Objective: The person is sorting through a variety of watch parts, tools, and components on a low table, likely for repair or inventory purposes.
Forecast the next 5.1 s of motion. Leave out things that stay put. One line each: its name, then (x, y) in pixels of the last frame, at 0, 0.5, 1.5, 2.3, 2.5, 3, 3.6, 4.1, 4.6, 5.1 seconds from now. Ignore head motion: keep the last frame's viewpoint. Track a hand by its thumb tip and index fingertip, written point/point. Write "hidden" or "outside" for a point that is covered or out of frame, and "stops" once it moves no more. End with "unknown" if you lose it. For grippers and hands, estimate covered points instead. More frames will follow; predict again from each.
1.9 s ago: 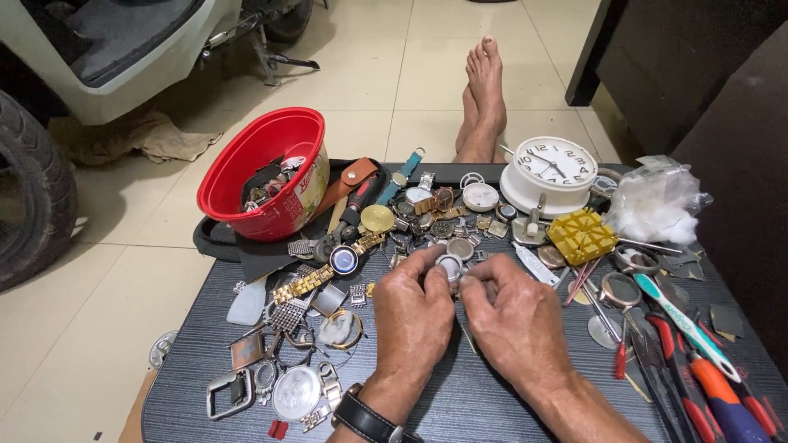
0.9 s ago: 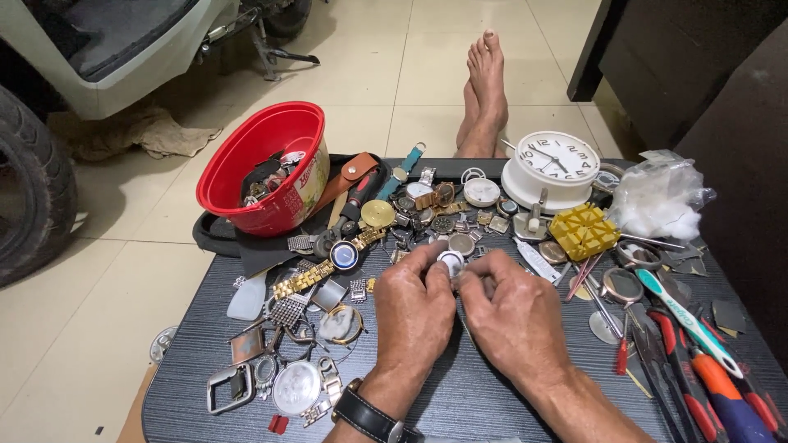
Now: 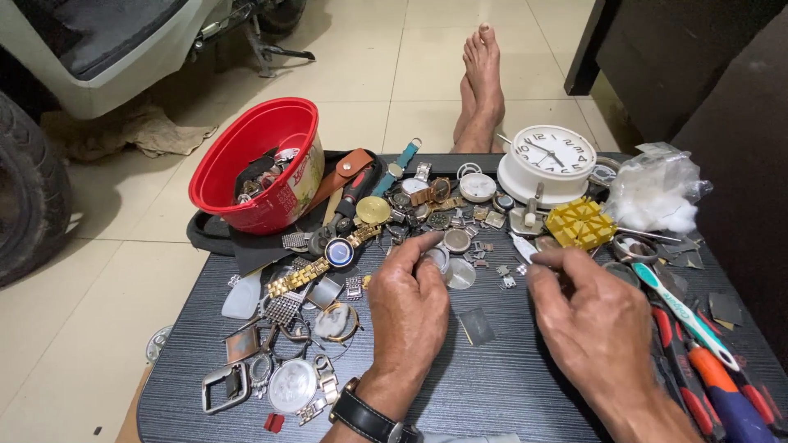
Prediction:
small silver watch case: (436, 261) (445, 268) (438, 269) (431, 265) (428, 263) (416, 256) (406, 246) stops
small gray sandpaper piece: (475, 326) (475, 326) (475, 326) (475, 326) (475, 326) (501, 307) hidden hidden hidden hidden
round watch glass: (461, 273) (461, 273) (461, 273) (461, 273) (461, 273) (461, 273) (446, 285) (450, 284) (454, 284) (476, 271)
left hand: (431, 266)/(441, 236) (490, 300)/(445, 253) (462, 277)/(443, 255) (456, 272)/(434, 247) (454, 270)/(431, 246) (441, 266)/(420, 232) (414, 247)/(401, 230) (403, 247)/(401, 231) (419, 257)/(411, 240) (416, 255)/(401, 227)
right hand: (537, 274)/(539, 261) (550, 302)/(561, 278) (501, 288)/(504, 264) (511, 318)/(514, 299) (513, 315)/(518, 290) (499, 314)/(502, 294) (464, 314)/(462, 288) (448, 294)/(470, 271) (455, 299)/(472, 272) (476, 282)/(479, 255)

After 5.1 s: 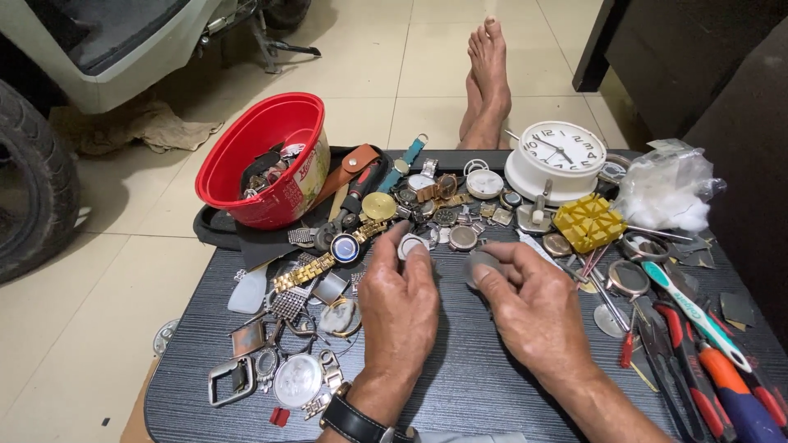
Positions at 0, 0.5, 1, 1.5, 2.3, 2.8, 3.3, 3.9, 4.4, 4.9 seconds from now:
small silver watch case: (412, 247) (460, 272) hidden hidden hidden hidden hidden hidden hidden hidden
round watch glass: (481, 268) (493, 262) (475, 273) (466, 281) (464, 282) (462, 285) stops
dirty cotton wad: (339, 316) (339, 316) (339, 316) (339, 316) (339, 316) (339, 316) (344, 305) (330, 289) stops
left hand: (421, 252)/(406, 224) (452, 275)/(461, 255) (449, 271)/(448, 245) (258, 345)/(238, 332) (265, 315)/(261, 312) (290, 330)/(304, 314) (303, 329)/(304, 325) (330, 349)/(316, 355) (322, 303)/(312, 322) (401, 268)/(408, 281)
right hand: (481, 280)/(484, 253) (492, 270)/(494, 246) (471, 282)/(467, 256) (464, 282)/(464, 266) (463, 285)/(464, 268) (460, 285)/(462, 270) (463, 284)/(462, 269) (462, 283)/(464, 268) (474, 280)/(472, 256) (468, 305)/(462, 276)

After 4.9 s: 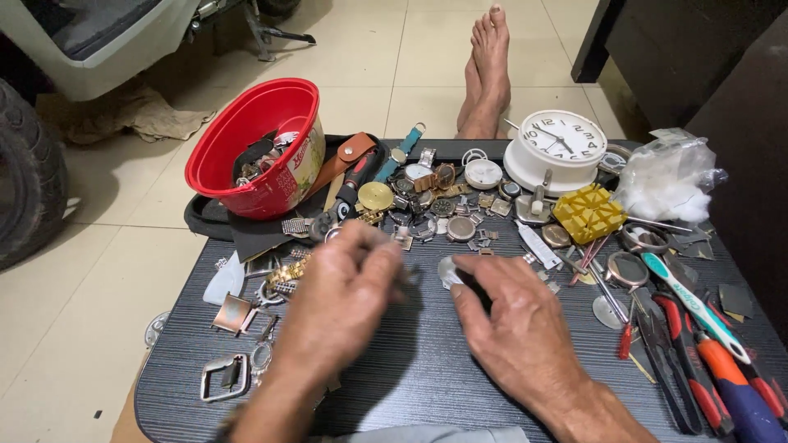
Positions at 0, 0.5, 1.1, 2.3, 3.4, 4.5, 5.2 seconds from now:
small silver watch case: hidden (472, 262) (490, 262) (492, 263) (474, 250) stops
yellow plastic watch band holder: (589, 213) (589, 213) (589, 213) (589, 213) (580, 206) (611, 172) (611, 172)
left hand: (394, 256)/(401, 269) (461, 262)/(465, 268) (485, 271)/(490, 275) (485, 268)/(492, 278) (474, 257)/(479, 265) (480, 261)/(481, 266) (482, 262)/(484, 268)
right hand: (462, 293)/(456, 263) (488, 278)/(483, 248) (504, 278)/(488, 250) (501, 283)/(491, 254) (569, 226)/(615, 182) (561, 208)/(573, 204) (574, 204)/(572, 209)

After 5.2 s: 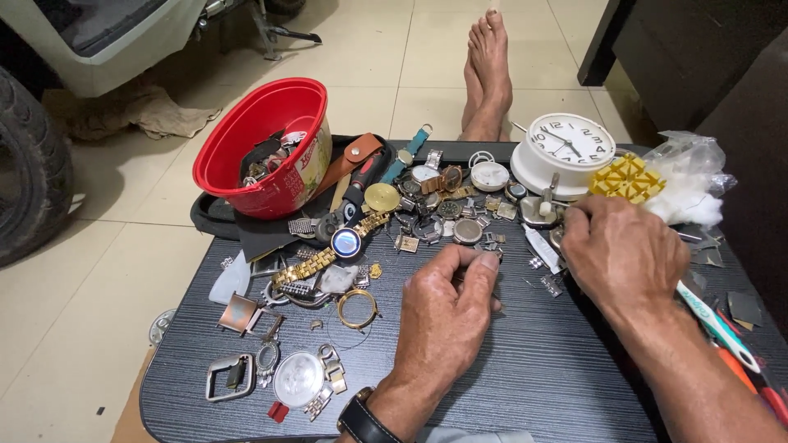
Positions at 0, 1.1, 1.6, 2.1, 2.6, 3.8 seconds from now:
small silver watch case: (492, 255) (516, 266) (509, 273) stops
left hand: (494, 267)/(496, 273) (505, 269)/(511, 277) (502, 281)/(510, 273) (500, 282)/(505, 283) stops
right hand: (588, 210)/(585, 216) (541, 270)/(546, 260) (526, 267)/(533, 261) stops

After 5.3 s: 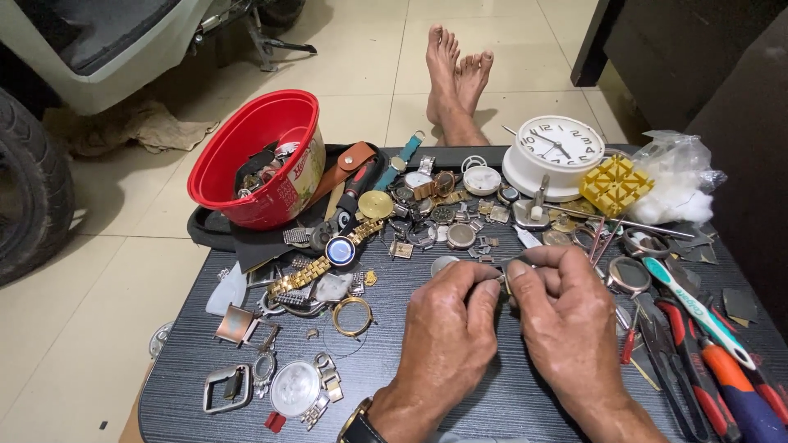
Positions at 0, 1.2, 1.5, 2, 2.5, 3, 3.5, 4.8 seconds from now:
small silver watch case: (501, 279) (502, 281) (505, 283) (499, 278) (495, 278) (503, 284) (497, 273) (488, 267)
small gray sandpaper piece: (507, 282) (510, 274) (510, 271) (505, 281) (503, 284) (509, 271) (505, 280) (497, 268)
left hand: (493, 287)/(499, 286) (493, 290)/(501, 292) (495, 291)/(501, 293) (490, 284)/(495, 288) (487, 284)/(492, 286) (494, 290)/(502, 294) (484, 283)/(493, 277) (477, 281)/(485, 275)
right hand: (517, 274)/(527, 262) (518, 272)/(527, 262) (520, 270)/(526, 259) (514, 274)/(521, 261) (510, 279)/(518, 265) (518, 270)/(524, 260) (515, 274)/(523, 257) (500, 286)/(502, 276)

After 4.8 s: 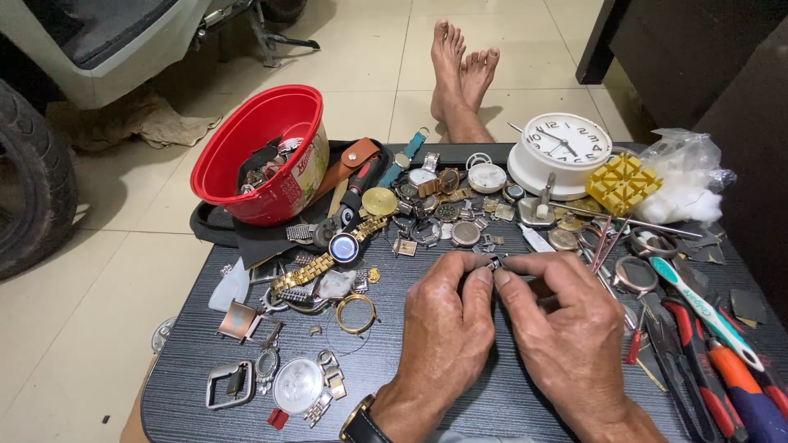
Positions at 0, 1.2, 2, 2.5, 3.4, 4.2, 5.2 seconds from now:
right hand: (506, 283)/(508, 272) (510, 273)/(510, 256) (506, 280)/(503, 264) (502, 287)/(503, 261) (521, 262)/(514, 263) (515, 264)/(511, 255) (514, 268)/(515, 241)

